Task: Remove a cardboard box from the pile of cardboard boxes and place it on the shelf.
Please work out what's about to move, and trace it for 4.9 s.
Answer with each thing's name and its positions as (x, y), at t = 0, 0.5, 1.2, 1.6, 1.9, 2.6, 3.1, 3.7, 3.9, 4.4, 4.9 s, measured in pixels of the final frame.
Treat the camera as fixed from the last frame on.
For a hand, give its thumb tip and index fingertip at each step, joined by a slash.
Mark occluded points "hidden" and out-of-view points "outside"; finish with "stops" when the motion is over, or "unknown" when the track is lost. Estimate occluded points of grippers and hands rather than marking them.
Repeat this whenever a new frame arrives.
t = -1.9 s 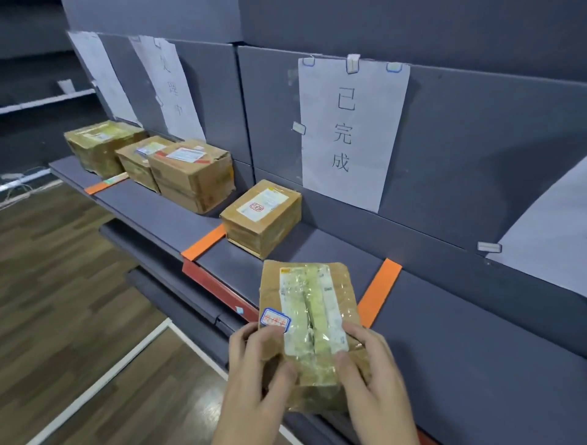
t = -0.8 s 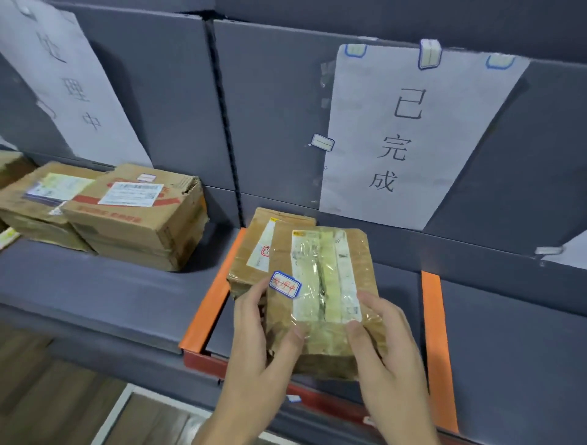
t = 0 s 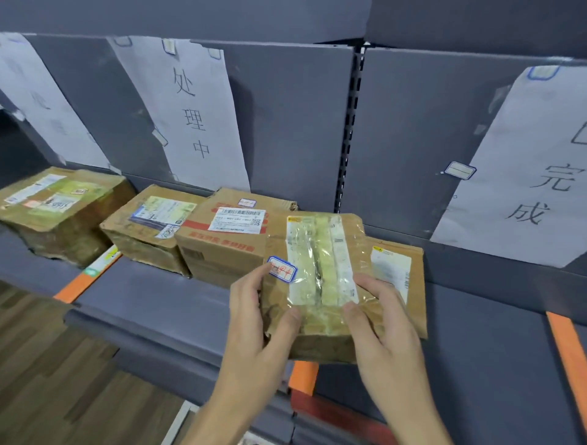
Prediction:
small cardboard box with yellowish tape over its label: (316, 283) (188, 198) (176, 200) (183, 198) (182, 200) (177, 200) (174, 187) stops
left hand: (297, 315)/(280, 262) (101, 209)/(107, 180) (112, 194)/(122, 185) (121, 189)/(128, 180) (116, 190)/(128, 182) (97, 192)/(100, 178) (147, 188)/(155, 152) unknown
right hand: (348, 301)/(348, 276) (164, 210)/(181, 191) (150, 197)/(155, 197) (162, 200)/(175, 190) (162, 196)/(175, 189) (163, 193)/(174, 186) (194, 197)/(229, 188) unknown

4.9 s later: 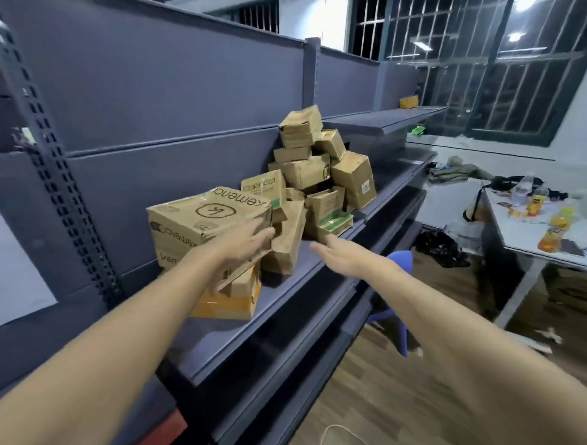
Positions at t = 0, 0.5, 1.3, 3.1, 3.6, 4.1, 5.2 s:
large Kemenci cardboard box: (209, 228) (216, 234) (276, 248) (322, 229) (233, 366) outside hidden
left hand: (273, 229)/(267, 224) (206, 207)/(191, 206) (253, 227)/(220, 184) (319, 222)/(314, 212) unknown
right hand: (318, 243)/(320, 241) (242, 192)/(241, 196) (325, 229)/(323, 165) (367, 246)/(368, 230) unknown

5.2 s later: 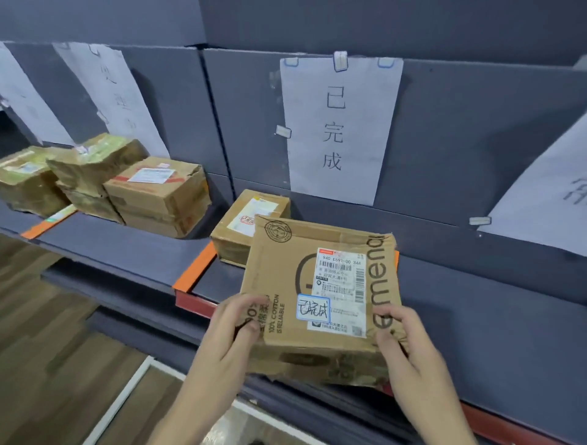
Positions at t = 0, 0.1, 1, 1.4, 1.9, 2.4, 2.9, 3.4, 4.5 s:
large Kemenci cardboard box: (319, 298) (323, 284) (318, 244) (327, 246) stops
left hand: (252, 321)/(273, 304) (260, 292)/(278, 278) (280, 231)/(290, 222) (334, 220)/(348, 202) outside outside outside outside outside
right hand: (379, 333)/(372, 318) (377, 314)/(370, 300) (353, 247)/(354, 234) (387, 253)/(422, 240) outside unknown

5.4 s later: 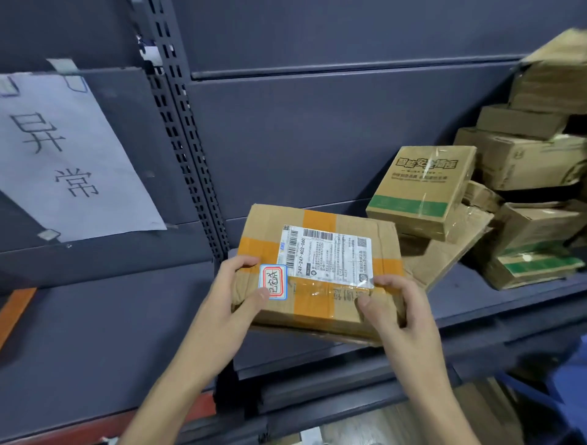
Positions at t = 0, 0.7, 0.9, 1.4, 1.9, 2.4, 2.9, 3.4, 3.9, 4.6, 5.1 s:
cardboard box with crossed orange tape: (316, 273) (165, 357) outside outside outside outside outside outside outside outside outside
left hand: (267, 286)/(264, 265) (68, 437)/(52, 411) outside unknown
right hand: (367, 302)/(373, 281) (218, 356)/(221, 323) outside/(97, 403) outside outside outside unknown

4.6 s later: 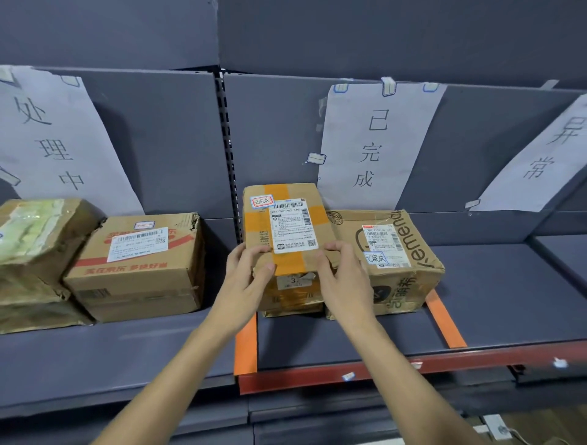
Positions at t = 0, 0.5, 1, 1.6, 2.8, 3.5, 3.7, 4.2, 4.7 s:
left hand: (274, 261)/(277, 247) (281, 246)/(272, 229) (499, 299)/(472, 253) outside outside outside outside outside outside
right hand: (320, 250)/(326, 245) (337, 243)/(347, 235) outside outside outside outside outside outside outside

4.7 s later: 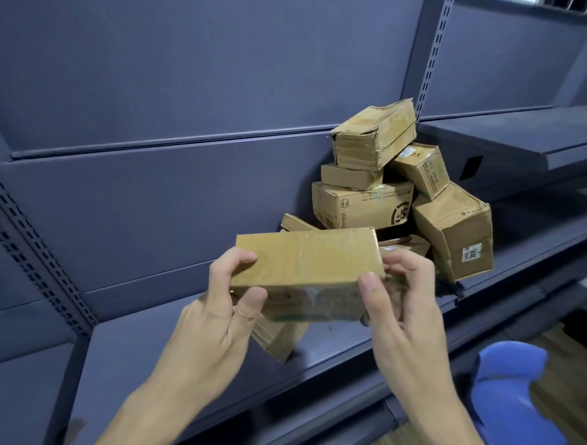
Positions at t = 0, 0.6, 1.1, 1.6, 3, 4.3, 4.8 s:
flat cardboard box with green stripe and Chinese lettering: (309, 273) (309, 279) (186, 329) hidden hidden hidden hidden
left hand: (256, 300)/(258, 258) (281, 337)/(287, 295) outside/(136, 400) unknown
right hand: (362, 287)/(374, 258) (378, 305)/(362, 294) (241, 388)/(245, 362) outside unknown

